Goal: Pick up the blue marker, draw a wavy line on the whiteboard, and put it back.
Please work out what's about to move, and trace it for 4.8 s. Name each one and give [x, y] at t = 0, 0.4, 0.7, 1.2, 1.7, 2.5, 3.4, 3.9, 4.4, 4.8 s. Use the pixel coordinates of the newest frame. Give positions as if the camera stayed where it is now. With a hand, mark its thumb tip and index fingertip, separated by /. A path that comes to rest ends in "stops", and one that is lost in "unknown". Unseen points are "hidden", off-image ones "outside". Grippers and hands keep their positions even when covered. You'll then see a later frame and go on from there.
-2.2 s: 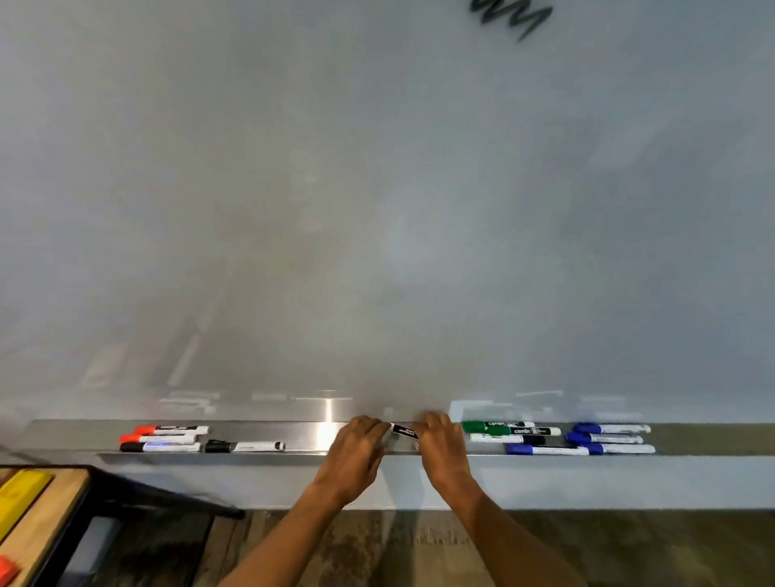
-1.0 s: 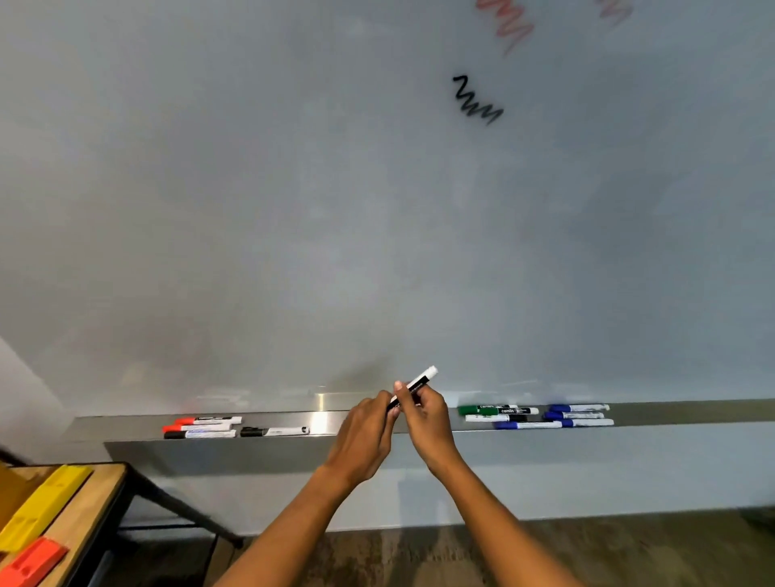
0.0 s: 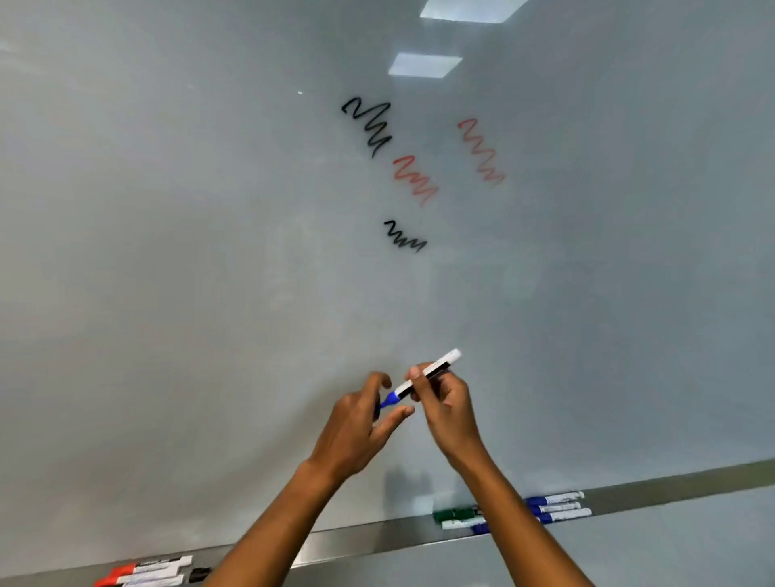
blue whiteboard marker: [420, 379] [491, 262] [485, 244] [478, 242] [472, 246] [494, 271] [448, 362] [441, 391] [418, 417] [325, 482]
blue marker cap: [377, 409] [363, 356] [354, 318] [341, 267] [342, 269] [343, 272] [394, 355] [401, 395] [380, 428] [294, 491]
left hand: [409, 403]/[391, 388] [346, 272]/[349, 247] [337, 270]/[348, 226] [348, 266]/[355, 230] [352, 262]/[350, 232] [350, 271]/[345, 229] [401, 357]/[411, 321] [401, 401]/[423, 368] [388, 434]/[401, 403] [312, 489]/[310, 483]
right hand: [414, 371]/[409, 381] [473, 259]/[473, 245] [474, 238]/[474, 222] [475, 236]/[469, 222] [464, 240]/[462, 227] [482, 268]/[477, 256] [444, 361]/[443, 353] [444, 396]/[430, 382] [419, 422]/[406, 409] [337, 486]/[326, 477]

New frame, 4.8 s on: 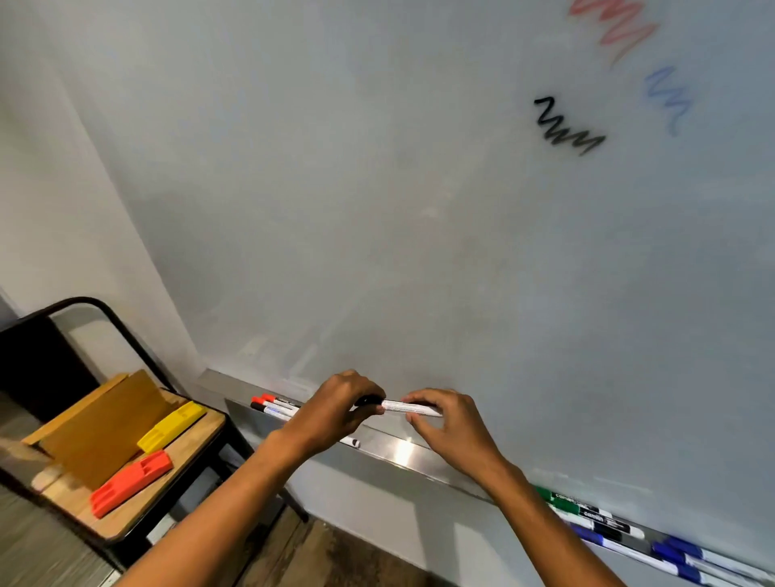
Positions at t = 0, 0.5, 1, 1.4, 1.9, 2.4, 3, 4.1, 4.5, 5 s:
blue whiteboard marker: [398, 407] [347, 422] [340, 425] stops
blue Camlin whiteboard marker: [622, 549] [622, 549] [622, 549] [622, 549] [622, 549] [622, 549] [615, 546] [569, 469] [554, 418] [684, 342]
blue marker cap: [368, 401] hidden hidden hidden [323, 422] stops
blue marker cap: [587, 535] [587, 535] [587, 535] [587, 535] [587, 535] [587, 535] [586, 535] [538, 450] [511, 405] [606, 359]
left hand: [384, 407]/[384, 401] [325, 428]/[327, 427] [318, 426]/[323, 429] [317, 427]/[316, 432] [359, 427]/[367, 420] [441, 472]/[450, 456] [519, 505]/[530, 494] [543, 460]/[548, 420] [520, 409]/[523, 399] [629, 365]/[627, 359]
right hand: [409, 415]/[401, 402] [356, 420]/[352, 413] [345, 422]/[348, 416] [351, 428]/[350, 422] [370, 438]/[379, 424] [493, 487]/[504, 471] [620, 559]/[615, 533] [557, 462]/[557, 444] [559, 424]/[558, 403] [687, 323]/[640, 338]

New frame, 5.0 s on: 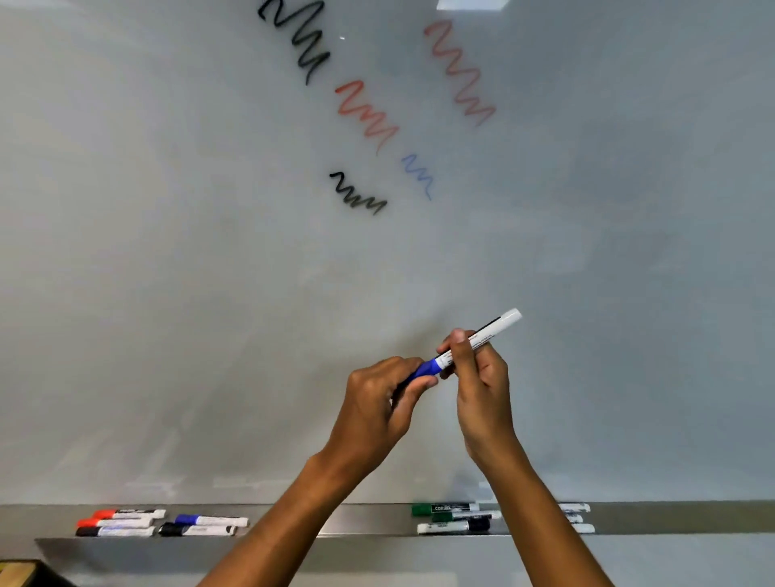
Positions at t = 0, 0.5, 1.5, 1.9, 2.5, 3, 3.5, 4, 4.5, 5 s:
blue Camlin whiteboard marker: [463, 347] [484, 343] [583, 253] [526, 208] [516, 206] [526, 236] [498, 284] [412, 330] [342, 337] [257, 364]
blue marker cap: [420, 373] [442, 373] [420, 335] [320, 221] [309, 226] [325, 237] [331, 248] [325, 308] [275, 336] [216, 365]
left hand: [431, 373]/[432, 369] [457, 368]/[468, 387] [427, 324]/[428, 325] [326, 223]/[328, 206] [317, 229]/[319, 216] [326, 237]/[331, 231] [344, 248]/[339, 241] [332, 306]/[329, 291] [273, 341]/[276, 326] [212, 367]/[218, 354]
right hand: [457, 333]/[435, 351] [490, 320]/[466, 347] [565, 232]/[551, 225] [512, 188]/[505, 168] [510, 191]/[500, 174] [527, 218]/[519, 200] [482, 284]/[488, 273] [415, 320]/[395, 318] [326, 337]/[313, 332] [249, 350]/[238, 356]

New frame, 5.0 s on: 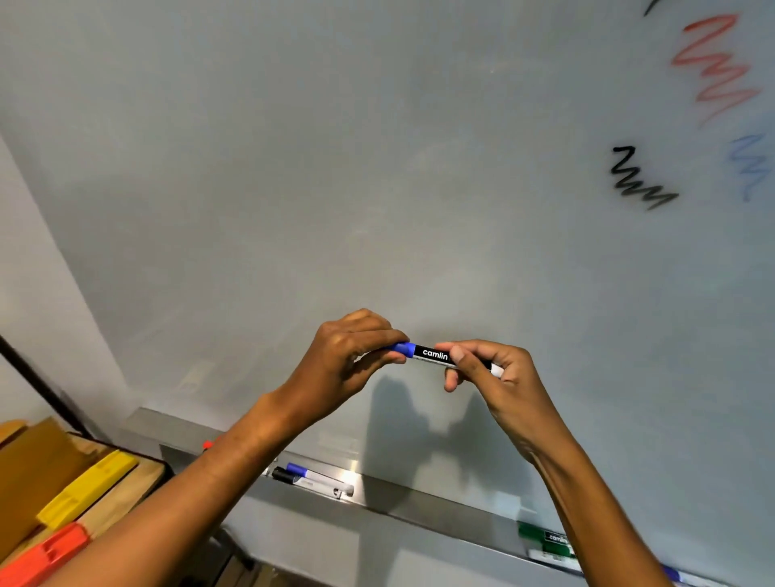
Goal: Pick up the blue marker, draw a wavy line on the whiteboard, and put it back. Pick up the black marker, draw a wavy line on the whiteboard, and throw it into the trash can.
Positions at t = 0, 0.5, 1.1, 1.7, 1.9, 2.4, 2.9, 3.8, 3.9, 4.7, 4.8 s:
blue Camlin whiteboard marker: [441, 357] [358, 414] [327, 466] [326, 470] stops
black whiteboard marker: [559, 560] [559, 560] [559, 560] [559, 560] [559, 560] [559, 560] [559, 560] [565, 565] [568, 567] [724, 475] [758, 462]
blue marker cap: [401, 349] [331, 407] [309, 461] stops
black marker cap: [603, 570] [603, 570] [603, 570] [603, 570] [603, 570] [603, 570] [603, 570] hidden hidden [637, 473] [654, 453]
left hand: [404, 353]/[406, 338] [336, 415]/[335, 410] [290, 485]/[302, 474] [290, 489]/[302, 481] [323, 487]/[329, 478] [438, 566]/[442, 500] outside/[526, 530] outside/[523, 525] outside/[532, 519] [708, 495]/[701, 479] [730, 477]/[720, 465]
right hand: [456, 346]/[434, 347] [360, 415]/[354, 415] [343, 482]/[344, 480] [337, 507]/[339, 499] [369, 486]/[374, 488] [435, 547]/[476, 522] [530, 572]/[566, 542] outside outside/[567, 581] [730, 457]/[725, 459] outside/[758, 447]

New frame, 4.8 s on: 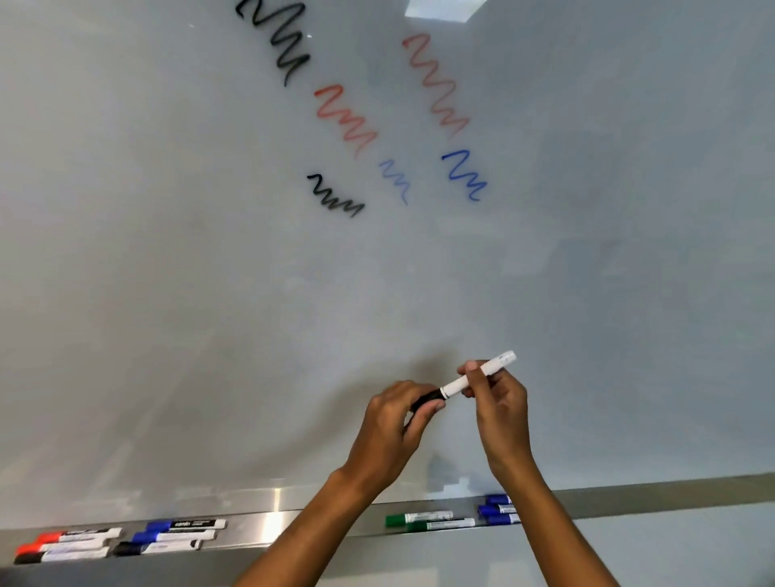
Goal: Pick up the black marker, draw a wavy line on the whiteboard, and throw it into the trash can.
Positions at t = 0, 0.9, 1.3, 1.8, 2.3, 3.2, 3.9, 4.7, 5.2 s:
black whiteboard marker: [461, 382] [510, 327] [707, 279] [475, 274] [401, 269] [412, 300] [428, 328] [441, 358] [378, 393]
black marker cap: [427, 401] [477, 349] [415, 395] [358, 279] [296, 260] [297, 261] [339, 310] [371, 365] [320, 405]
left hand: [441, 398]/[442, 393] [480, 352]/[474, 341] [432, 377]/[433, 376] [371, 278]/[364, 261] [295, 261]/[293, 261] [299, 262]/[297, 263] [354, 311]/[350, 296] [398, 372]/[393, 356] [334, 414]/[328, 390]
right hand: [469, 367]/[457, 372] [512, 306]/[492, 330] [692, 264]/[661, 278] [456, 261]/[450, 248] [388, 261]/[385, 243] [405, 285]/[403, 272] [418, 327]/[410, 317] [439, 360]/[427, 354] [375, 388]/[359, 396]

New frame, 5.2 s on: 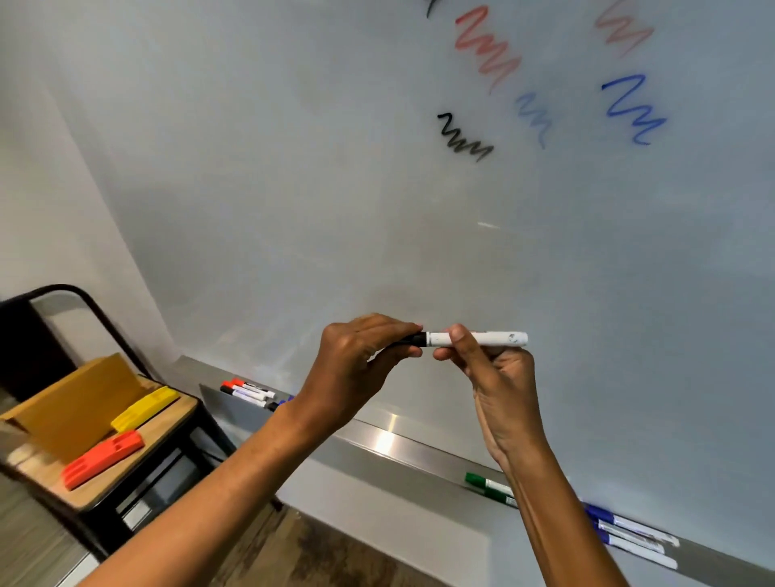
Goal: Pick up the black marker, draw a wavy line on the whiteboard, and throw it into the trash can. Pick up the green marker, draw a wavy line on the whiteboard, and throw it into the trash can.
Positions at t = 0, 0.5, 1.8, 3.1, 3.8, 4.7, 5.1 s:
black whiteboard marker: [459, 339] [264, 345] outside hidden hidden hidden hidden
black marker cap: [411, 339] [208, 354] outside hidden hidden hidden hidden
left hand: [415, 346]/[416, 325] [212, 365]/[220, 339] outside outside [125, 514]/[123, 449] [437, 535]/[430, 467] [446, 515]/[441, 458]
right hand: [454, 331]/[439, 335] [231, 344]/[231, 346] outside outside [150, 507]/[194, 454] [475, 513]/[506, 476] [510, 507]/[515, 482]

